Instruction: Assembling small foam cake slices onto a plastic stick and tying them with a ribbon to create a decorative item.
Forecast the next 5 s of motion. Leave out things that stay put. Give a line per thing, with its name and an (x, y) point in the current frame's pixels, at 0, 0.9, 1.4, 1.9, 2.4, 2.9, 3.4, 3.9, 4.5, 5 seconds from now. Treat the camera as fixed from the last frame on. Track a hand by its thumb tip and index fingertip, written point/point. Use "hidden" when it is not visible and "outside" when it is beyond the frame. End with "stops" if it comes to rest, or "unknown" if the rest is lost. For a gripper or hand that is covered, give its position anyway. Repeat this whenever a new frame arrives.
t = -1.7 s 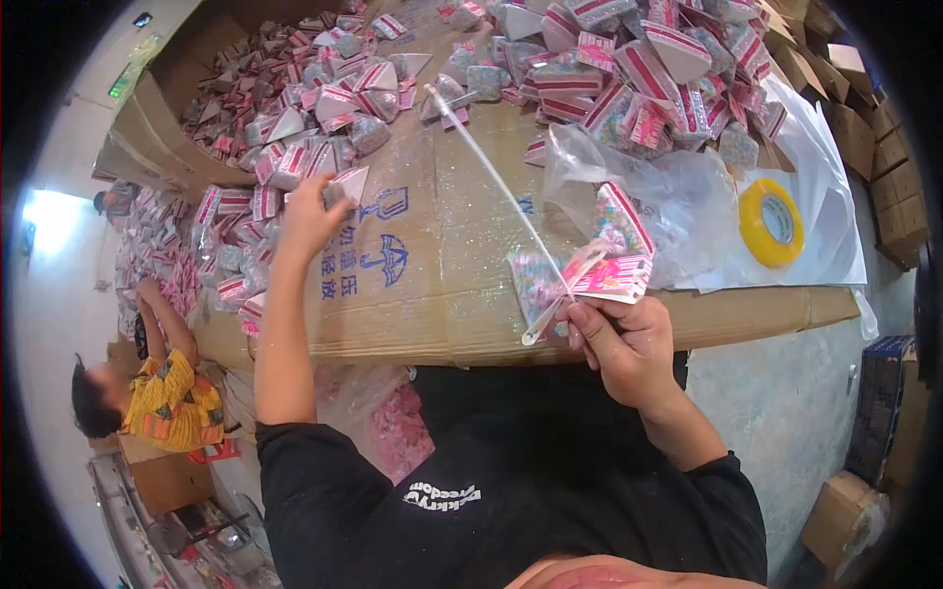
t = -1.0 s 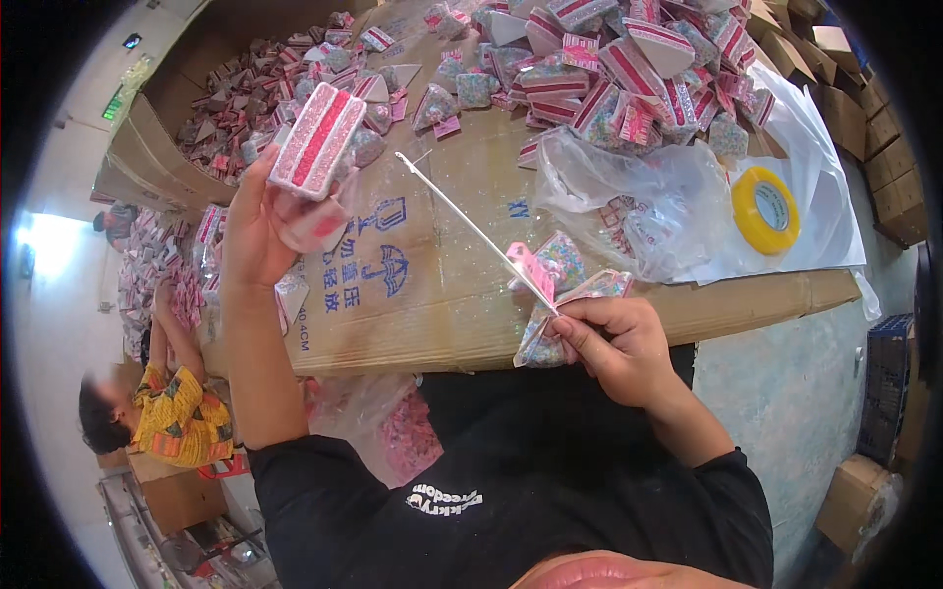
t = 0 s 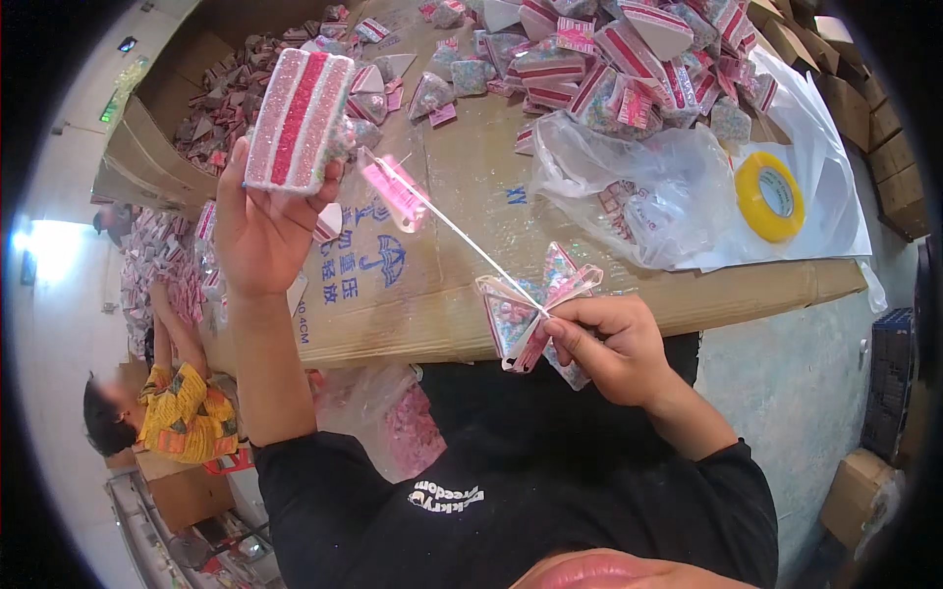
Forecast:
white plastic stick: (455, 231) (460, 251) (476, 191) (489, 181) (505, 189) (544, 197) (479, 261) (481, 223) (482, 170) (485, 233)
bunch of tagged foam cake slices: (536, 314) (531, 316) (550, 290) (553, 282) (575, 287) (618, 284) (555, 324) (557, 302) (555, 287) (557, 297)
pink striped foam cake slice: (298, 124) (347, 157) (494, 393) hidden hidden hidden hidden hidden hidden hidden
pink striped foam cake slice: (327, 222) (327, 222) (327, 222) (323, 225) (318, 214) (308, 231) (307, 212) (360, 256) (436, 302) (346, 238)
left hand: (226, 152)/(293, 119) (237, 163)/(323, 122) (465, 426)/(512, 350) (318, 214)/(287, 215) (296, 220)/(296, 184) (245, 236)/(304, 160) (248, 227)/(310, 137) (285, 246)/(365, 165) (374, 298)/(434, 233) (261, 267)/(324, 153)
right hand: (550, 327)/(542, 331) (543, 331)/(533, 333) (563, 297)/(545, 298) (560, 301)/(545, 301) (601, 291)/(584, 294) (658, 294)/(647, 313) (604, 335)/(590, 353) (585, 308)/(573, 331) (589, 272)/(574, 297) (581, 308)/(569, 326)

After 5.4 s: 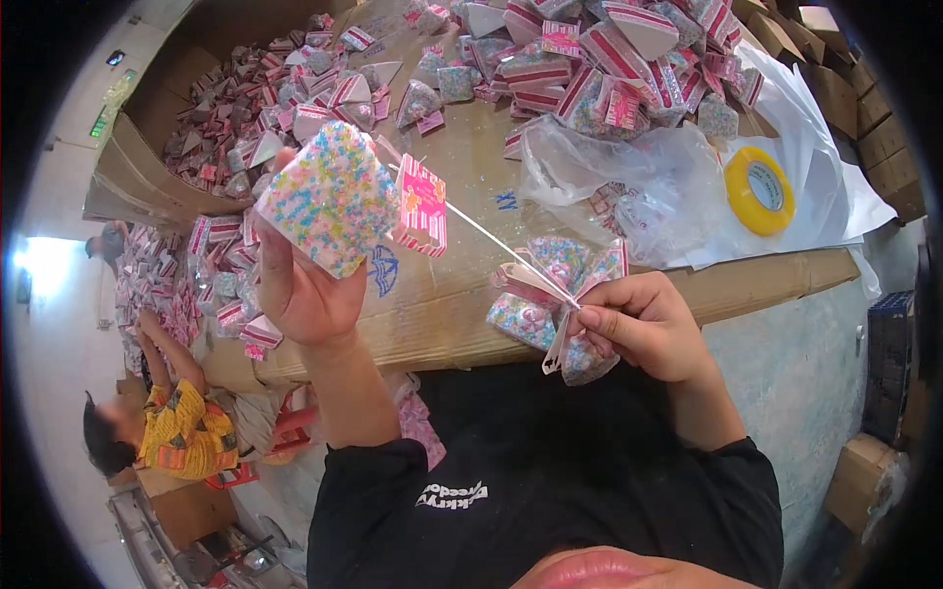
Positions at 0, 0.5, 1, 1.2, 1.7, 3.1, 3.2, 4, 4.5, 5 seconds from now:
white plastic stick: (483, 233) (477, 211) (477, 219) (475, 212) (478, 211) (489, 172) (487, 173) (496, 172) (481, 137) (454, 109)
bunch of tagged foam cake slices: (557, 306) (558, 296) (546, 301) (540, 292) (535, 298) (541, 265) (542, 263) (544, 263) (529, 237) (507, 207)
pink striped foam cake slice: (330, 199) (364, 257) (470, 231) (474, 211) (464, 258) hidden hidden hidden hidden hidden
left hand: (252, 231)/(282, 161) (284, 273)/(339, 184) (358, 197)/(358, 173) (465, 231)/(444, 200) (462, 222)/(455, 209) (503, 244)/(443, 172) (525, 263)/(482, 182) (468, 201)/(475, 173) (473, 173)/(457, 120) (387, 139)/(370, 101)
right hand: (585, 315)/(574, 337) (590, 307)/(573, 329) (575, 300)/(563, 322) (573, 299)/(561, 320) (576, 296)/(562, 320) (564, 265)/(549, 281) (563, 269)/(548, 285) (569, 252)/(560, 268) (564, 180)/(562, 200) (536, 129)/(546, 154)

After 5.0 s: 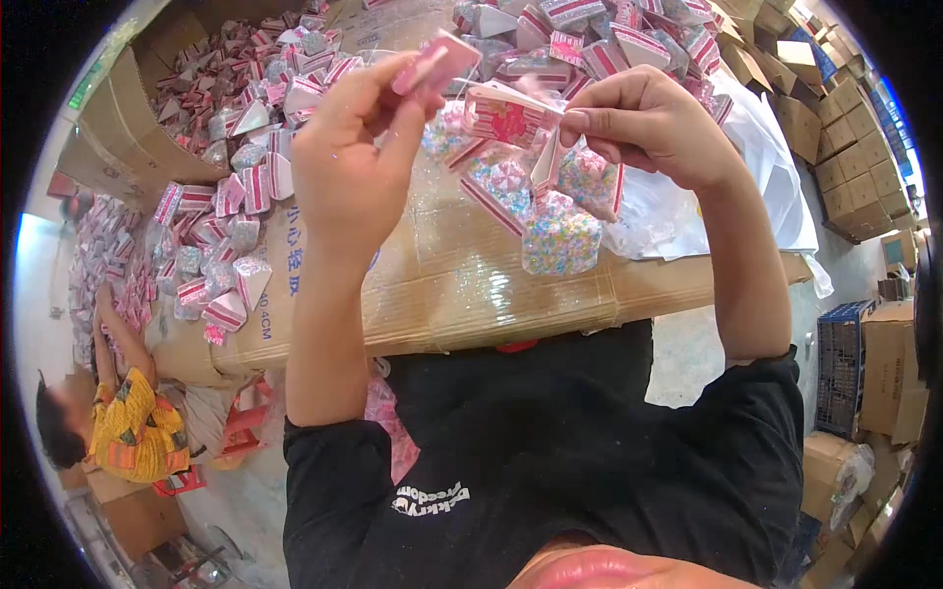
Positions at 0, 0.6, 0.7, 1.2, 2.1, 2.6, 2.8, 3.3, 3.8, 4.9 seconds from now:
white plastic stick: (494, 85) (462, 94) (462, 79) (493, 57) (481, 59) (478, 106) (488, 103) (522, 66) (510, 68) (420, 216)
bunch of tagged foam cake slices: (528, 180) (507, 178) (512, 168) (538, 160) (528, 158) (536, 203) (540, 203) (566, 181) (568, 178) (467, 248)
pink striped foam cake slice: (280, 177) (280, 177) (280, 177) (280, 177) (270, 151) (279, 84) (317, 57) (406, 113) (448, 204) (421, 256)
left hand: (429, 99)/(422, 60) (398, 90)/(400, 67) (338, 123)/(352, 106) (334, 188)/(268, 187) (253, 153)/(262, 135) (218, 61)/(267, 56) (240, 34)/(294, 31) (306, 66)/(383, 65) (427, 238)/(423, 155) (353, 194)/(370, 196)
right hand: (568, 114)/(566, 138) (551, 121)/(544, 142) (566, 113)/(557, 136) (603, 104)/(583, 123) (589, 99)/(568, 122) (609, 152)/(590, 175) (613, 152)/(596, 172) (630, 123)/(604, 142) (622, 122)/(596, 145) (503, 263)/(493, 266)

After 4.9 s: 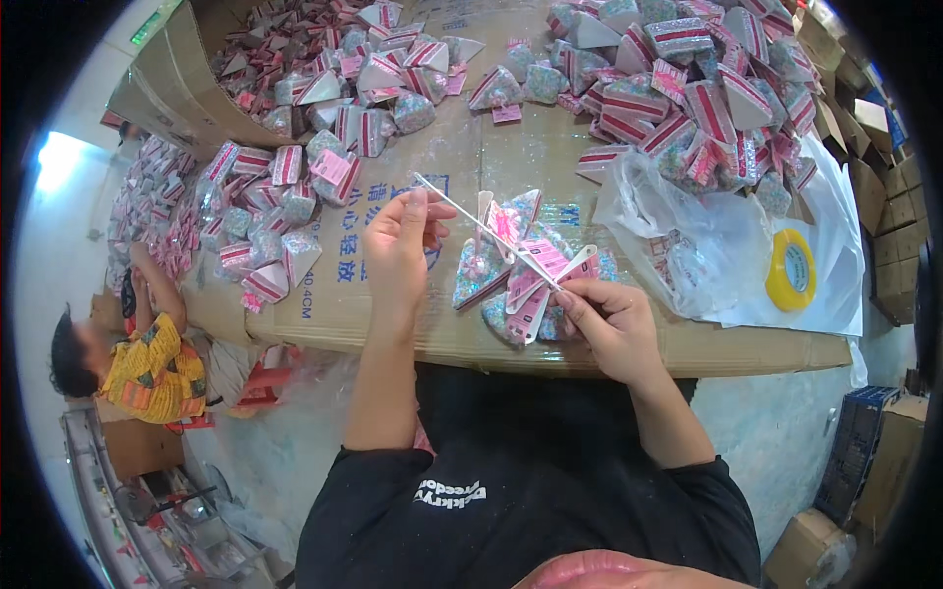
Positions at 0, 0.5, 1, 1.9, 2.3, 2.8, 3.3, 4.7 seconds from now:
white plastic stick: (488, 231) (487, 234) (488, 244) (505, 247) (558, 267) (540, 257) (395, 189) hidden
bunch of tagged foam cake slices: (530, 274) (530, 272) (528, 275) (554, 291) (544, 273) (536, 277) (542, 268) (565, 282)
left hand: (421, 194)/(438, 198) (415, 191)/(422, 204) (439, 211)/(431, 222) (483, 229)/(481, 238) (498, 186)/(494, 187) (470, 224)/(475, 213) (366, 236)/(355, 223) (541, 218)/(559, 224)
right hand: (564, 298)/(553, 297) (561, 303)/(554, 295) (555, 305)/(549, 300) (560, 266)/(572, 260) (543, 212)/(536, 223) (579, 218)/(569, 211) (594, 217)/(587, 209) (604, 212)/(605, 184)

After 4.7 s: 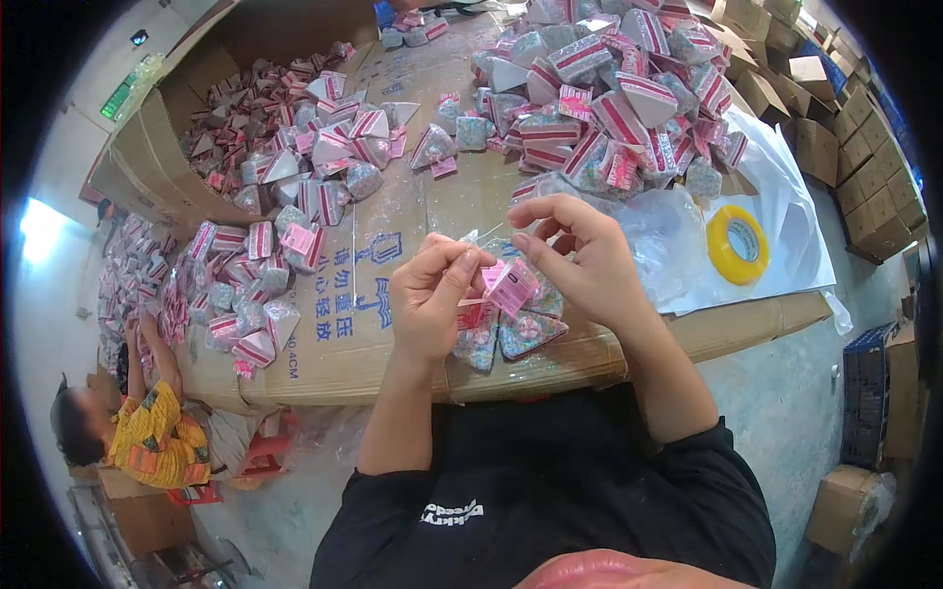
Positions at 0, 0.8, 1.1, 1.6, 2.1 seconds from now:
left hand: (470, 256)/(488, 257) (475, 264)/(492, 268) (478, 271)/(492, 271) (485, 272)/(497, 271) (492, 273)/(498, 268)
right hand: (523, 238)/(520, 214) (523, 253)/(523, 239) (518, 252)/(520, 242) (522, 258)/(533, 241) (523, 256)/(547, 230)

